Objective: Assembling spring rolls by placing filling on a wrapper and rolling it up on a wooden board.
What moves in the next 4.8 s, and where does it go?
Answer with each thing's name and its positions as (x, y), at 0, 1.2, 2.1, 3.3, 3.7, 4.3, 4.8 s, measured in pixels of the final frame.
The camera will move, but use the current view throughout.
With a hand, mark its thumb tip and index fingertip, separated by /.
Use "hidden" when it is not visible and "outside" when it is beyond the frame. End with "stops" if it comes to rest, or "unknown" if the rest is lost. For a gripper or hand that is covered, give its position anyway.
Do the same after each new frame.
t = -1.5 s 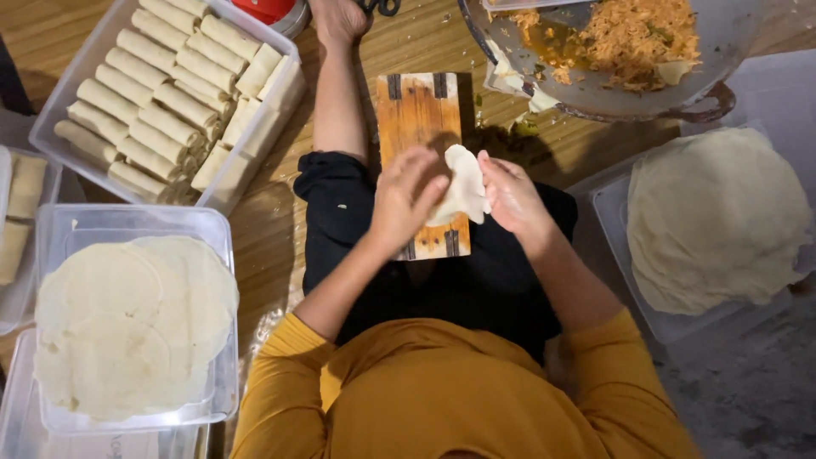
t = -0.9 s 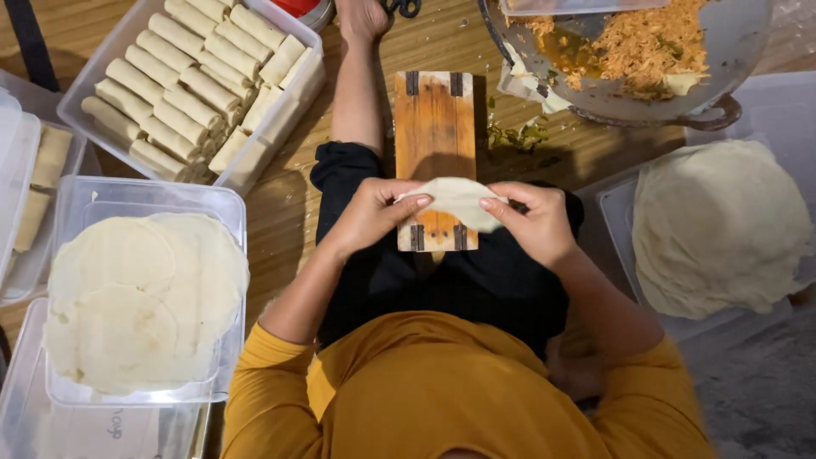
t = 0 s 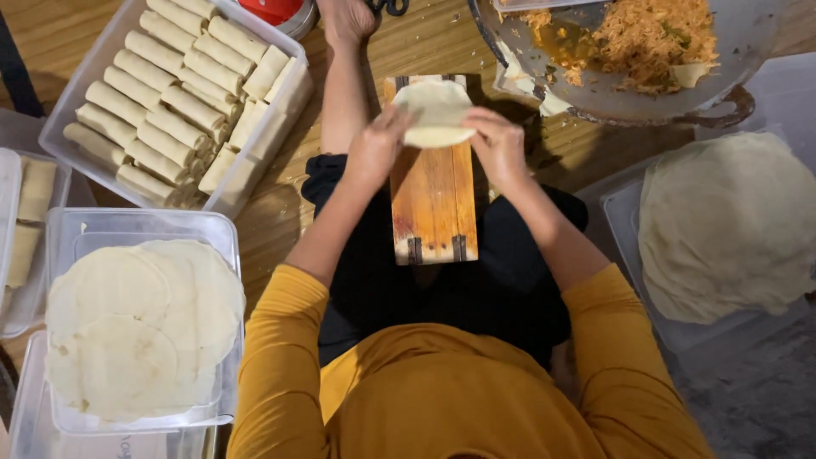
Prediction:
round spring roll wrapper: (431, 113) (429, 156) stops
portion of shredded orange filling: hidden hidden hidden (566, 39) (585, 66) (477, 130) (425, 181)
left hand: (401, 130)/(414, 114) (418, 177)/(403, 152) (400, 131)/(396, 118) (395, 140)/(393, 129) (395, 143)/(392, 131) (393, 149)/(395, 143) (423, 191)/(416, 182)
right hand: (467, 133)/(462, 125) (510, 145)/(513, 136) (549, 39)/(533, 33) (576, 44)/(569, 49) (595, 63)/(602, 61) (482, 141)/(476, 135) (433, 192)/(431, 185)

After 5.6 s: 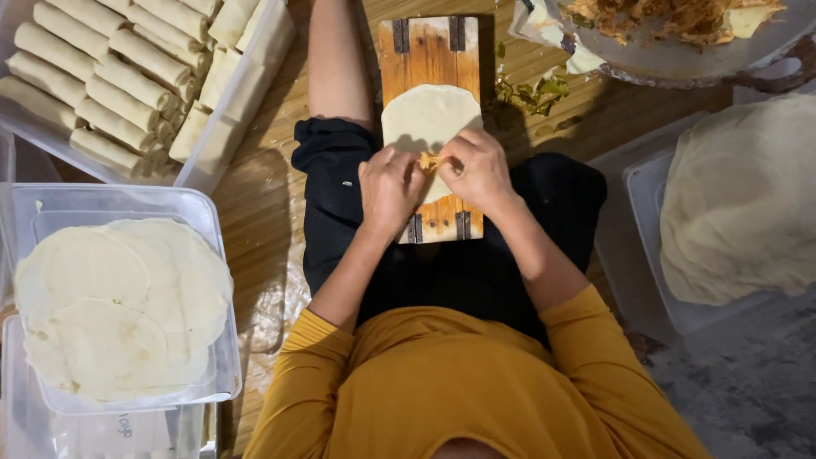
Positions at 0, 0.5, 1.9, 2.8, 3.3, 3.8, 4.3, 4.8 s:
small pinch of orange filling: hidden hidden hidden (600, 13) (559, 68) (441, 158) hidden hidden
left hand: (417, 165)/(419, 165) (419, 164)/(419, 168) (421, 181)/(421, 153) (397, 149)/(395, 140) (392, 151)/(389, 141) (441, 165)/(435, 155) (431, 185)/(429, 189) (443, 179)/(423, 174)
right hand: (447, 157)/(446, 158) (448, 158)/(446, 157) (437, 176)/(433, 150) (596, 24)/(599, 18) (558, 67)/(558, 58) (445, 166)/(446, 155) (459, 154)/(455, 142) (446, 175)/(444, 170)

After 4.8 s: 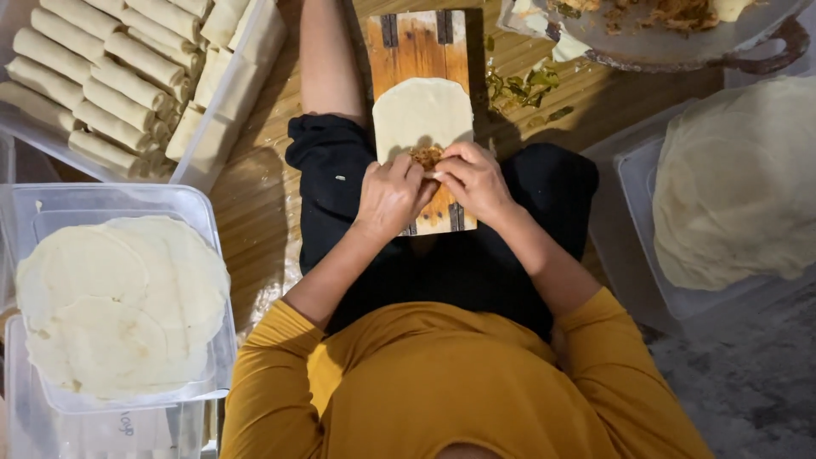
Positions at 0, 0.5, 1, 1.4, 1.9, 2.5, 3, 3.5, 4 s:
round spring roll wrapper: (423, 130) (422, 130) (424, 127) (425, 125) (419, 130) (396, 138) (393, 141) (402, 143) (416, 139)
hinged wooden board: (422, 125) (422, 125) (422, 125) (422, 125) (422, 125) (407, 135) (404, 141) stops
left hand: (435, 179)/(416, 175) (409, 167)/(409, 163) (407, 152)/(404, 152) (444, 188)/(438, 153) (451, 181)/(447, 156) (419, 185)/(425, 150) (421, 182)/(425, 153) (436, 189)/(417, 154) (427, 138)/(423, 134)
right hand: (439, 175)/(437, 170) (439, 164)/(437, 159) (440, 157)/(442, 134) (443, 154)/(442, 135) (458, 189)/(464, 165) (433, 222)/(457, 182) (430, 229)/(455, 186) (459, 215)/(465, 177) (465, 189)/(474, 163)

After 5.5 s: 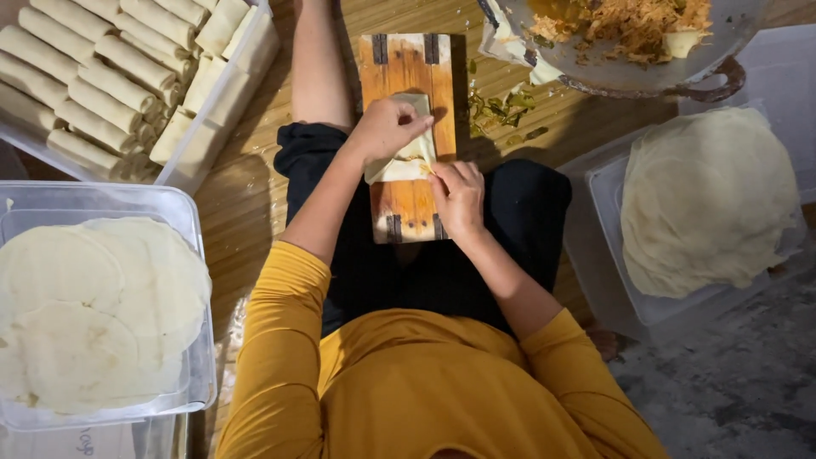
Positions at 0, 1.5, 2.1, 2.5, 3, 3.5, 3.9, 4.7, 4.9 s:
left hand: (425, 124)/(418, 131) (413, 136)/(399, 144) (368, 172)/(356, 147) (375, 188)/(369, 186) (383, 176)/(381, 176) (399, 173)/(399, 165) (414, 177)/(400, 158) (420, 181)/(403, 151) (406, 183)/(393, 161)
right hand: (428, 178)/(429, 170) (434, 112)/(440, 108) (435, 122)/(438, 115) (378, 185)/(380, 181) (394, 160)/(389, 159) (393, 135)/(393, 112) (386, 126)/(391, 122) (426, 188)/(425, 169) (429, 179)/(428, 166)

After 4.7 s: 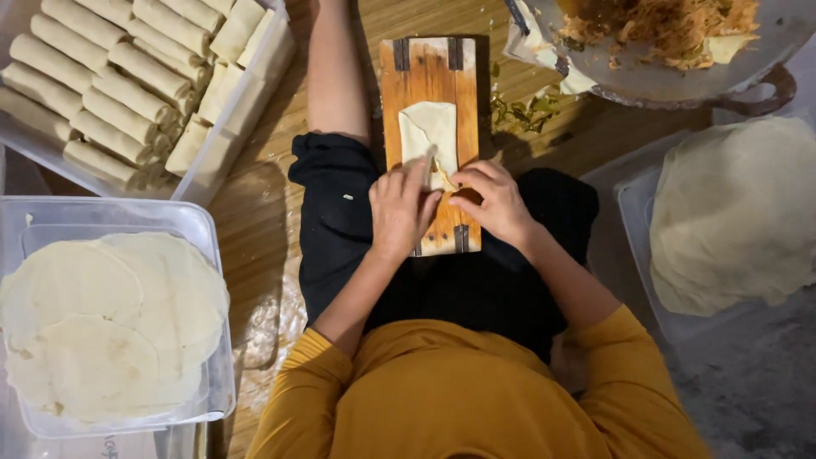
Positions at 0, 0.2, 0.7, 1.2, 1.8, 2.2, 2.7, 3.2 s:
left hand: (444, 192)/(428, 162) (430, 193)/(417, 172) (430, 192)/(426, 177) (430, 189)/(429, 174) (433, 189)/(430, 172) (432, 189)/(432, 174) (424, 167)/(418, 165) (425, 181)/(421, 160)
right hand: (450, 199)/(449, 180) (453, 189)/(452, 176) (451, 167)/(451, 161) (424, 129)/(429, 133) (420, 126)/(426, 130) (449, 200)/(449, 176) (456, 160)/(455, 159) (451, 176)/(456, 161)

